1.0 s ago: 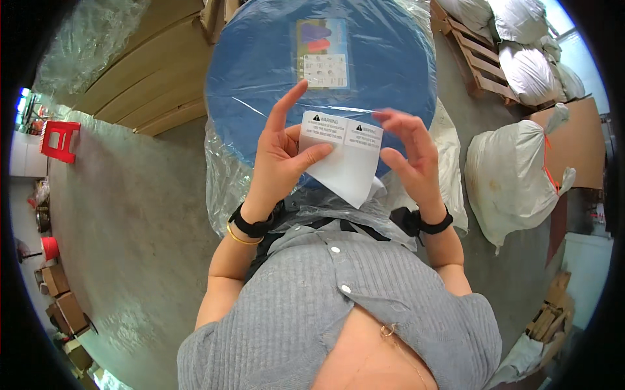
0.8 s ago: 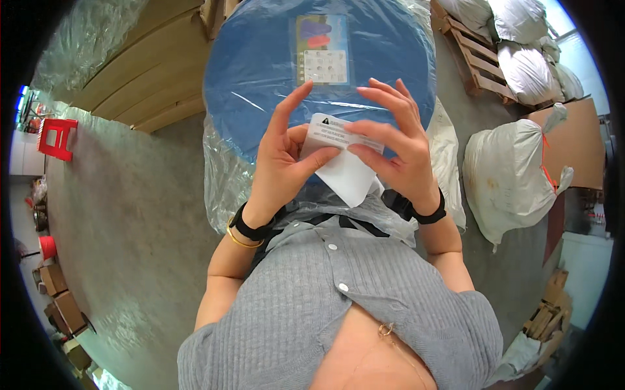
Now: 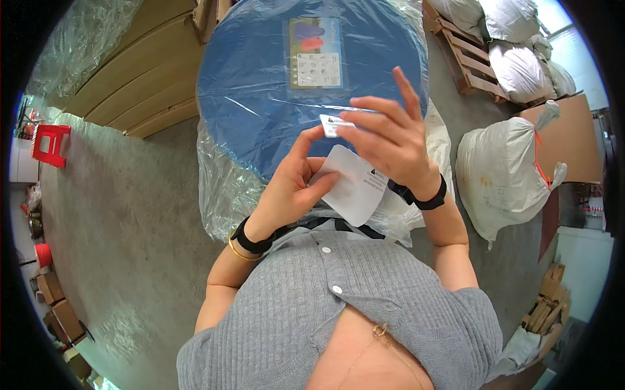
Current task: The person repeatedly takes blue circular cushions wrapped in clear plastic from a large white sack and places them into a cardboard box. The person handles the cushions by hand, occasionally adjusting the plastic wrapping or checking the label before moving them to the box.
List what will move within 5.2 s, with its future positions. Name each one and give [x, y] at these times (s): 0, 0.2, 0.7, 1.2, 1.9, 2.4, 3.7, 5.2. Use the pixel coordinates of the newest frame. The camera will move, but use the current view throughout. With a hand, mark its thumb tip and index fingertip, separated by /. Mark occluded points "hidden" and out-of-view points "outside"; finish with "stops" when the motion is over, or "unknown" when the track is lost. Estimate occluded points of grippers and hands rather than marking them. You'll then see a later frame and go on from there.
white label backing sheet: [351, 185] [347, 182] [325, 179] [325, 178] [441, 216] [409, 252] hidden hidden
small white warning sticker: [337, 126] [335, 127] [302, 2] [284, 14] [336, 21] hidden outside hidden
blue round cushion in clear plastic: [311, 88] [311, 88] [311, 88] [311, 88] [327, 85] [301, 85] [324, 77] outside
large open white sack: [437, 151] [437, 151] [437, 151] [437, 151] [437, 151] [437, 151] [437, 151] [397, 139]
left hand: [335, 178]/[330, 132] [334, 175]/[328, 130] [312, 163]/[308, 132] [310, 164]/[310, 138] [321, 111]/[325, 72] [325, 40]/[304, 12] [210, 103]/[225, 96] [342, 48]/[339, 39]
right hand: [358, 134]/[351, 126] [358, 129]/[355, 117] [317, 4]/[322, 8] [292, 18]/[318, 13] [450, 228]/[448, 220] [408, 253]/[406, 254] [426, 130]/[417, 119] [392, 158]/[391, 162]

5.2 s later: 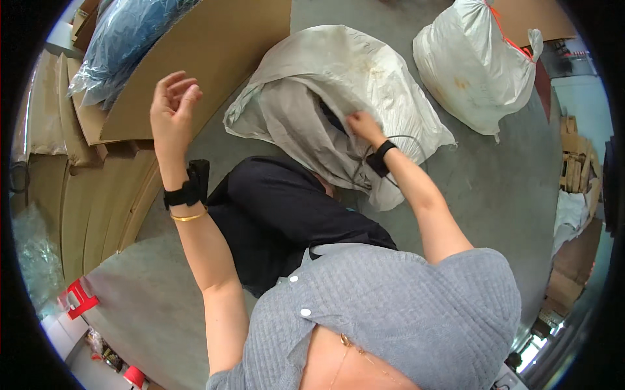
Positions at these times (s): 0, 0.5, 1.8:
left hand: [193, 85]/[186, 74] [224, 105]/[218, 92] [229, 113]/[225, 105]
right hand: [348, 119]/[350, 122] [389, 118]/[395, 122] [380, 149]/[374, 149]

